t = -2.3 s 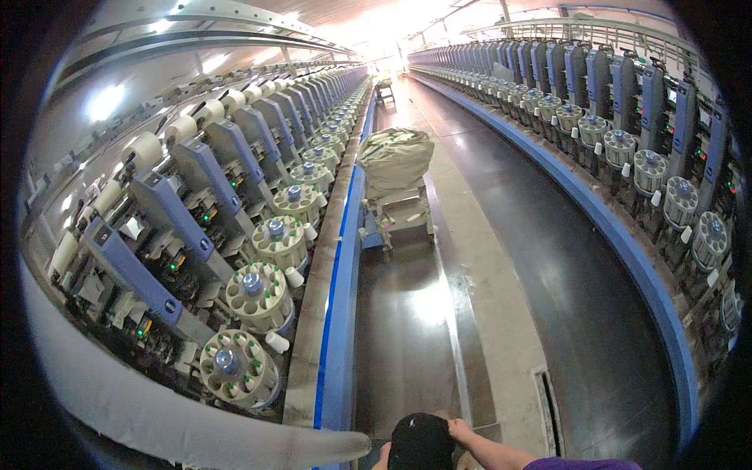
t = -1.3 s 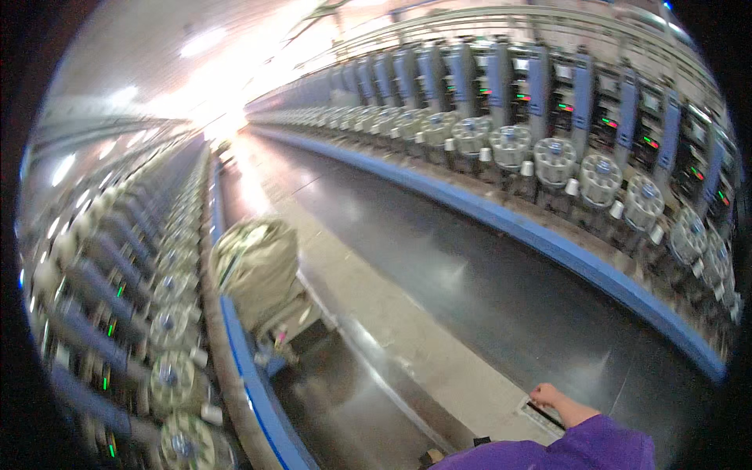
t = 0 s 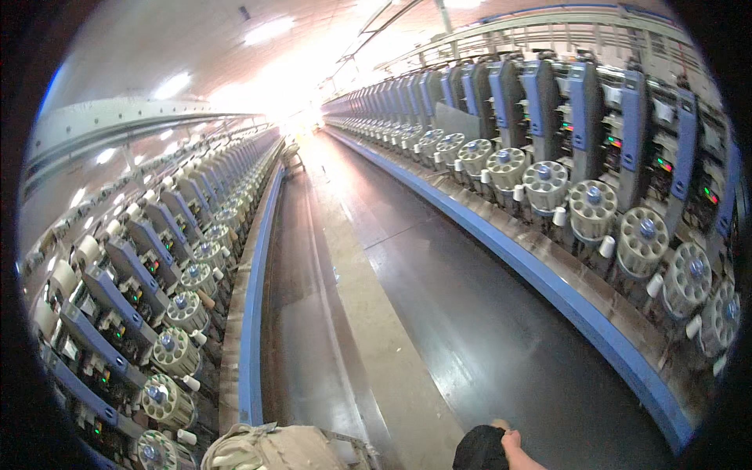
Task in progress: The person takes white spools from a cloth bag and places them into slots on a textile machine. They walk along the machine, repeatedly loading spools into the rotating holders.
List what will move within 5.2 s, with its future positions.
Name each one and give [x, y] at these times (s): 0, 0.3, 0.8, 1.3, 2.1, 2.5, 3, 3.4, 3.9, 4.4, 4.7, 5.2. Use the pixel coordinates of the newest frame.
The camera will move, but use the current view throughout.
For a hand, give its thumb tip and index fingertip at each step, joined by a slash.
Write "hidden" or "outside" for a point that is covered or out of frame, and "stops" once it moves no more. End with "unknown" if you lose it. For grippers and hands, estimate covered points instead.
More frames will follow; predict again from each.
left hand: outside [370, 407]/[371, 408] [308, 285]/[308, 291] [285, 275]/[284, 278] [289, 199]/[288, 201] [284, 199]/[284, 201] [291, 186]/[291, 188] [286, 183]/[286, 186] [295, 170]/[294, 172] [291, 159]/[291, 161] [296, 150]/[295, 151] [288, 151]/[287, 152]
right hand: [505, 433]/[505, 439] [476, 378]/[479, 378] [317, 172]/[314, 173] [302, 131]/[302, 130] [299, 127]/[299, 129] [316, 167]/[319, 168] [322, 162]/[325, 163] [317, 162]/[320, 163] [322, 153]/[324, 154] [319, 153]/[321, 154] [323, 149]/[324, 150] [298, 142]/[299, 143]

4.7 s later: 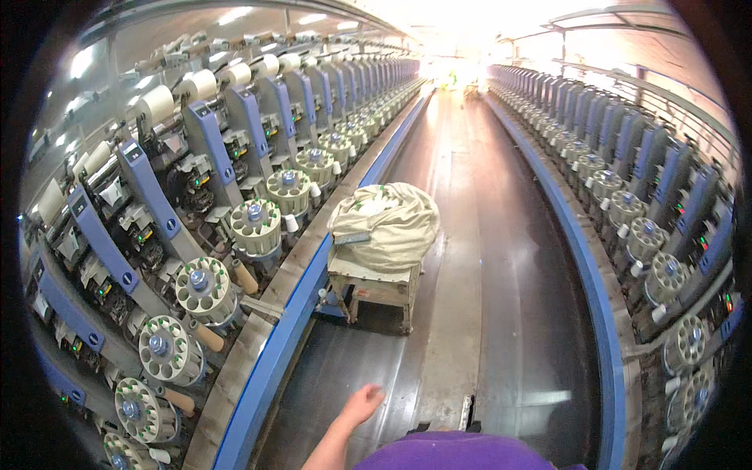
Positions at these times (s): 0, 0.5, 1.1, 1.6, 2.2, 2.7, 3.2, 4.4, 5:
bunch of white spools with green tips: hidden hidden hidden hidden hidden [399, 146] [375, 128] [336, 150] [313, 155]
left hand: [381, 399]/[376, 392] [353, 283]/[348, 282] [407, 228]/[405, 237] [412, 229]/[406, 223] [381, 237]/[377, 239] [388, 149]/[386, 150] [368, 126]/[366, 127] [331, 148]/[327, 151] [307, 155]/[299, 153]
right hand: [528, 459]/[529, 461] [443, 241]/[444, 246] [417, 207]/[422, 209] [413, 214]/[404, 213] [416, 186]/[410, 185] [404, 134]/[401, 137] [387, 117]/[387, 120] [345, 152]/[346, 158] [320, 135]/[323, 138]

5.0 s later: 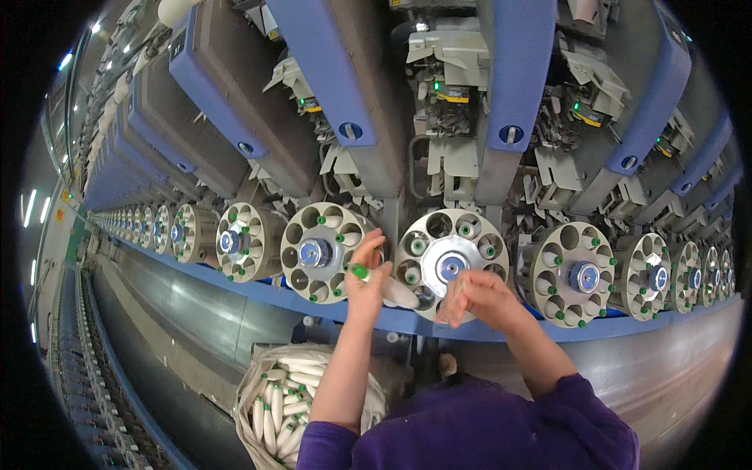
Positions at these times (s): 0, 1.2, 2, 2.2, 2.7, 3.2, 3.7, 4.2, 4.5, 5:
cloth bag of spools on a cart: [300, 405] [300, 405] [301, 415] [301, 412] [232, 381] stops
bunch of white spools with green tips: hidden hidden hidden hidden [260, 427] [234, 376] [238, 302] [239, 283] [242, 274] [263, 279]
left hand: [386, 268]/[379, 240] [416, 312]/[409, 304] [288, 443]/[288, 451] [280, 439]/[287, 451] [254, 421]/[251, 423] [199, 367]/[210, 364] [198, 301]/[209, 294] [206, 279]/[217, 274] [209, 266]/[222, 260] [255, 267]/[250, 239]
right hand: [456, 288]/[443, 305] [459, 252]/[461, 250] [327, 396]/[330, 380] [325, 394]/[326, 380] [299, 368]/[305, 381] [266, 372]/[276, 385] [288, 280]/[288, 282] [407, 214]/[392, 226] [306, 273]/[309, 282] [272, 262]/[279, 277]

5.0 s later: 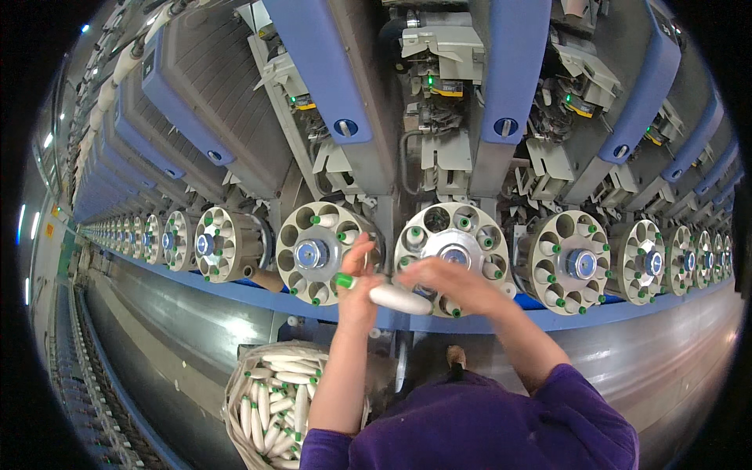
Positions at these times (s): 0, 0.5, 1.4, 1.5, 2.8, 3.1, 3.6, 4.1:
bunch of white spools with green tips: [390, 296] [370, 327] hidden hidden hidden hidden hidden hidden
bunch of white spools with green tips: hidden hidden hidden hidden [246, 399] [233, 353] [226, 291] [249, 261]
left hand: [376, 281]/[364, 244] [319, 310]/[314, 303] [309, 431]/[302, 433] [315, 426]/[307, 426] [230, 384]/[233, 378] [198, 340]/[209, 338] [187, 290]/[199, 286] [232, 253]/[238, 252]
right hand: [433, 273]/[431, 291] [460, 237]/[453, 257] [447, 229]/[449, 219] [386, 279]/[384, 271] [297, 385]/[304, 385] [256, 339]/[266, 355] [280, 262]/[278, 263] [345, 221]/[340, 244]

